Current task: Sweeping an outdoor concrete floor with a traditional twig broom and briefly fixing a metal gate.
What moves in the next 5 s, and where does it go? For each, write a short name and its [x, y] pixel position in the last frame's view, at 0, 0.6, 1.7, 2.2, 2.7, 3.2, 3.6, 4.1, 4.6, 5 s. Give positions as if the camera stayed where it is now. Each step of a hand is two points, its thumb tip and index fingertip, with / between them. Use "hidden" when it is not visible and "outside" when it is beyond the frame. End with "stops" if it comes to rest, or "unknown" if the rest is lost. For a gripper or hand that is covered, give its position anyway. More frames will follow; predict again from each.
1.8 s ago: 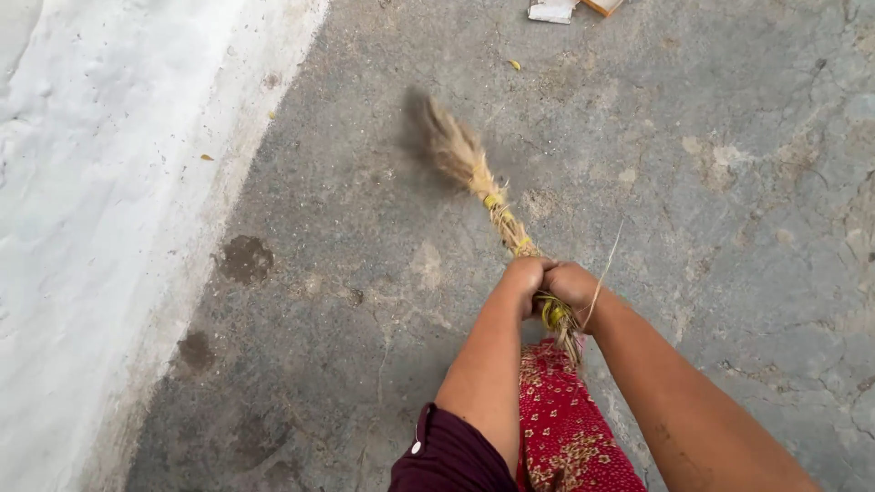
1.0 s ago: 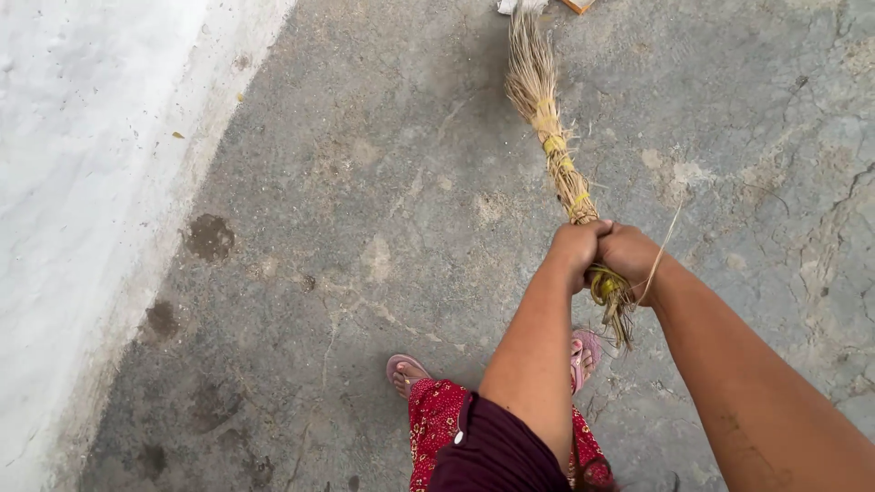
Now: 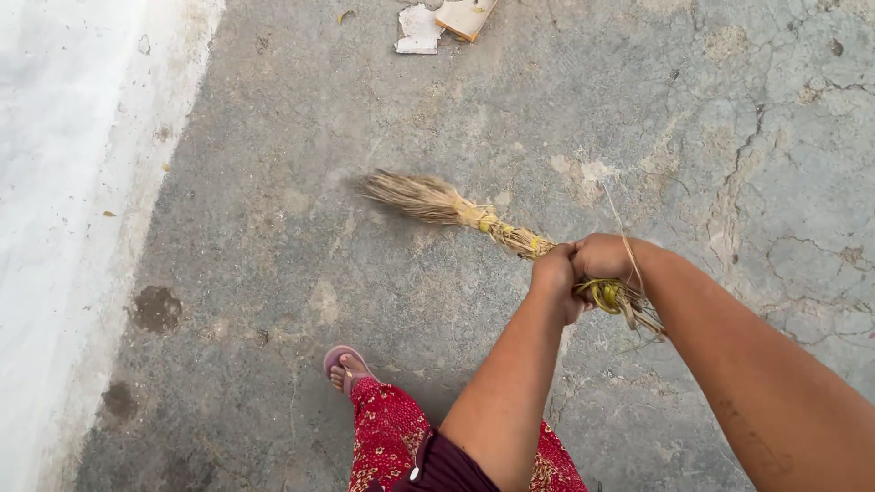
straw broom with yellow binding: [492, 225] [267, 258] [137, 212] [133, 206] [92, 322] [125, 241] [242, 45] [290, 57] [194, 20] outside
left hand: [572, 245]/[594, 245] [347, 273]/[362, 275] [211, 229]/[222, 238] [209, 216]/[216, 226] [148, 341]/[160, 346] [181, 254]/[192, 259] [276, 113]/[274, 119] [328, 115]/[325, 125] [268, 8]/[273, 32] outside
right hand: [570, 281]/[565, 282] [341, 306]/[333, 305] [172, 255]/[169, 264] [208, 236]/[208, 232] [137, 364]/[136, 367] [173, 275]/[171, 277] [259, 114]/[251, 123] [306, 120]/[300, 120] [263, 20]/[259, 31] outside

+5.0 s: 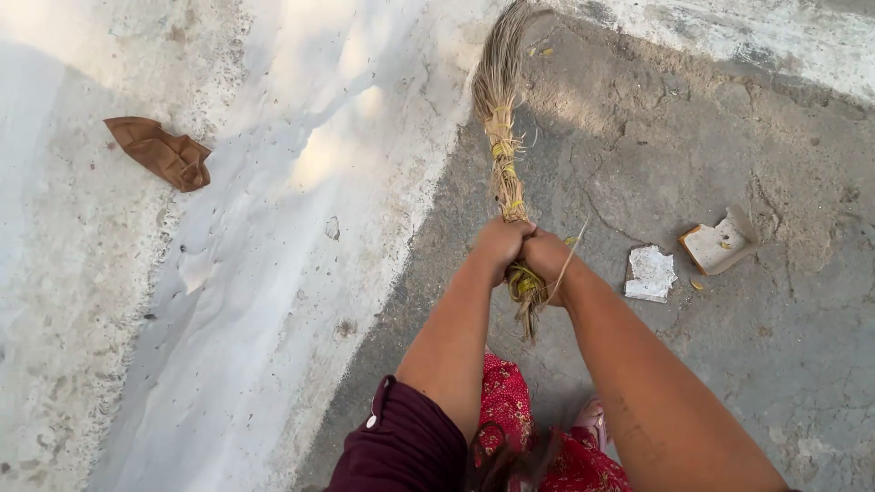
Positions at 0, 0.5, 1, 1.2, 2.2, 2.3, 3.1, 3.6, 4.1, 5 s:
straw broom with yellow binding: [503, 156] [449, 193] [543, 26] [550, 95] outside outside outside outside outside outside
left hand: [528, 229]/[533, 239] [514, 199]/[534, 203] [600, 89]/[605, 97] [592, 136]/[597, 144] [621, 77]/[607, 85] [580, 69]/[566, 83] outside/[521, 3] outside/[652, 6] outside outside
right hand: [507, 251]/[502, 235] [516, 229]/[515, 236] [595, 105]/[579, 101] [595, 143]/[589, 153] [627, 48]/[616, 48] [598, 31]/[581, 35] outside outside outside outside

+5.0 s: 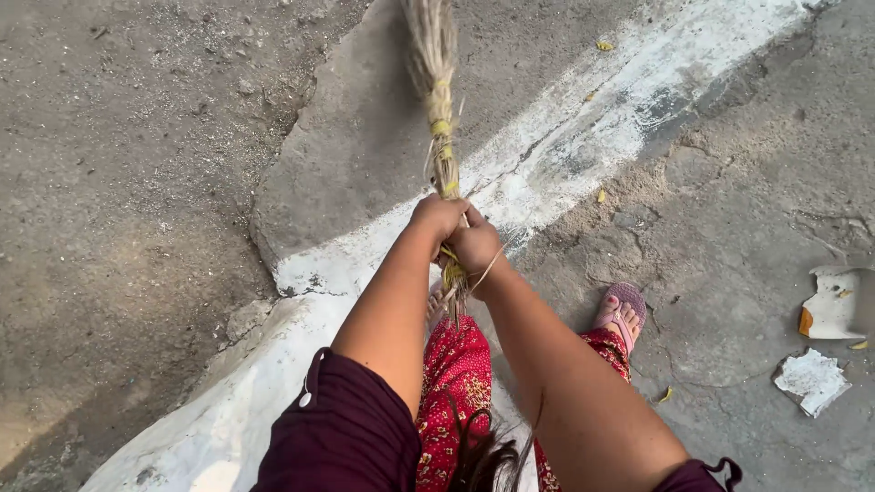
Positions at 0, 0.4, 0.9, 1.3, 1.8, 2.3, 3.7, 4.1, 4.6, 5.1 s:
straw broom with yellow binding: [442, 134] [417, 188] [629, 90] [635, 204] [696, 220] [708, 257] [674, 418] [662, 259] [612, 394] [727, 437]
left hand: [465, 201]/[459, 206] [474, 237]/[476, 237] [620, 178]/[619, 187] [687, 248]/[702, 263] [741, 258]/[756, 264] [762, 303]/[751, 306] [595, 387]/[591, 377] [584, 312]/[571, 288] [556, 359]/[551, 337] [617, 391]/[630, 378]
right hand: [443, 227]/[446, 199] [479, 268]/[465, 242] [604, 203]/[626, 171] [655, 286]/[642, 290] [751, 300]/[728, 292] [818, 326]/[775, 306] [624, 356]/[614, 346] [594, 255]/[583, 253] [571, 321]/[567, 319] [655, 369]/[659, 380]

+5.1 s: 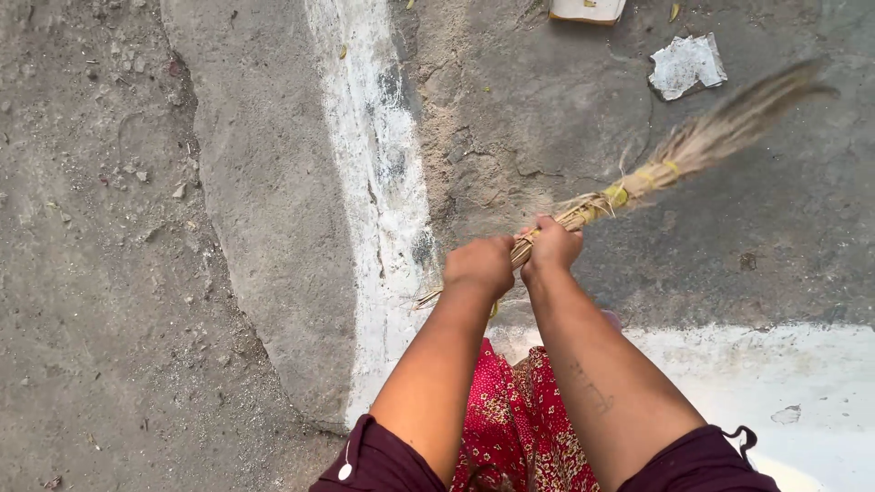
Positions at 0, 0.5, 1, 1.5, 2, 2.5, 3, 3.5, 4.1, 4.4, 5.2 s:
straw broom with yellow binding: [614, 197] [590, 150] [658, 176] [817, 142] outside [671, 93] outside [521, 15] outside outside [496, 0]
left hand: [502, 267]/[511, 247] [568, 271]/[548, 248] [631, 251]/[592, 254] [699, 213]/[678, 209] [748, 128]/[711, 116] [603, 181]/[594, 184] [583, 119]/[580, 127] [529, 128]/[523, 137] [440, 111]/[434, 121] [430, 98]/[433, 94] [456, 89]/[447, 101]
right hand: [541, 215]/[558, 215] [543, 219]/[557, 208] [601, 211]/[600, 209] [711, 176]/[720, 170] [677, 93]/[685, 67] [597, 148]/[619, 150] [548, 75]/[577, 42] [500, 101]/[533, 69] [432, 70]/[473, 50] [443, 79]/[496, 63] [463, 81]/[502, 54]

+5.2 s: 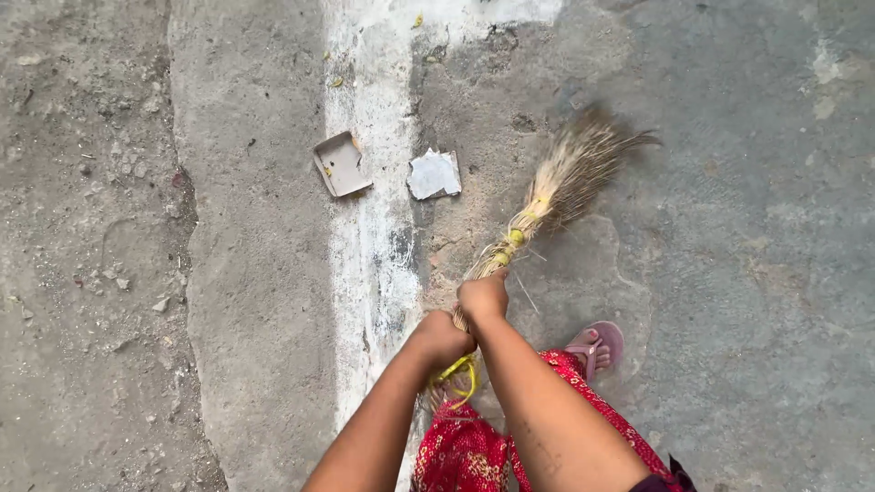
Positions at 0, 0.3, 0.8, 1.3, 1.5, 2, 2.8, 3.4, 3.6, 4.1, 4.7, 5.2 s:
straw broom with yellow binding: [517, 236] [537, 154] [538, 94] [583, 26] outside [409, 41] [435, 12] [480, 103] [469, 154] [472, 205] [526, 261] [433, 112]
left hand: [469, 348]/[457, 344] [520, 281]/[502, 277] [562, 216]/[559, 221] [569, 120]/[554, 127] [542, 97]/[532, 112] [454, 135]/[448, 144] [509, 92]/[498, 109] [514, 215]/[502, 226] [532, 212]/[519, 222] [549, 270]/[536, 280] [612, 188]/[595, 209] [576, 61]/[567, 105]
right hand: [472, 286]/[514, 263] [497, 233]/[520, 193] [522, 176]/[545, 136] [546, 97]/[586, 74] [492, 92]/[505, 43] [414, 117]/[424, 98] [456, 91]/[457, 76] [454, 181]/[454, 157] [475, 199]/[472, 184] [490, 269]/[493, 265] [591, 265]/[568, 256] [520, 127]/[473, 115]

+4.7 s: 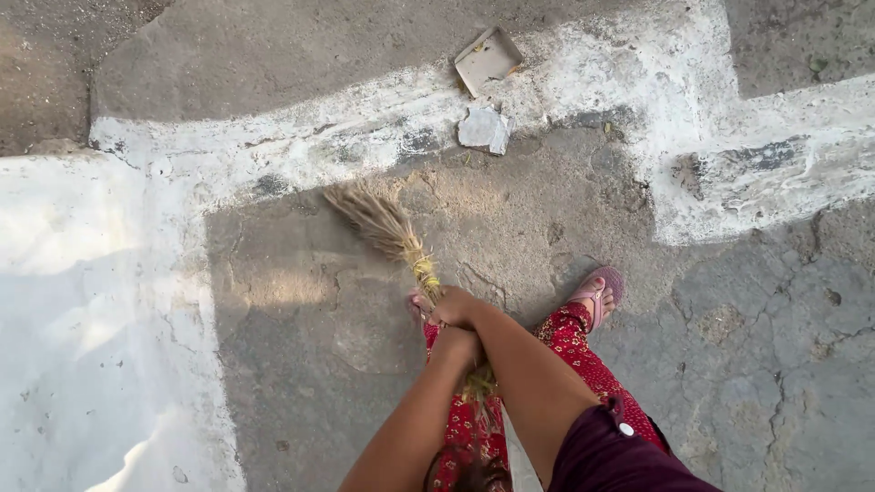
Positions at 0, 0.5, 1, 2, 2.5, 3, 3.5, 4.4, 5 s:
straw broom with yellow binding: [422, 267] [538, 152] [526, 262] [686, 176] [502, 155] [618, 112] [453, 118] [505, 39] [325, 94]
left hand: [491, 324]/[474, 315] [596, 274]/[561, 274] [629, 306]/[609, 308] [689, 282]/[672, 275] [580, 234]/[581, 230] [540, 219]/[534, 208] [466, 199]/[462, 197] [511, 101]/[502, 104] [434, 132]/[424, 137]
right hand: [434, 322]/[440, 301] [536, 237]/[546, 190] [570, 314]/[546, 279] [653, 237]/[672, 209] [513, 233]/[510, 188] [543, 167]/[601, 148] [440, 179]/[452, 166] [493, 97]/[505, 85] [374, 144]/[360, 113]

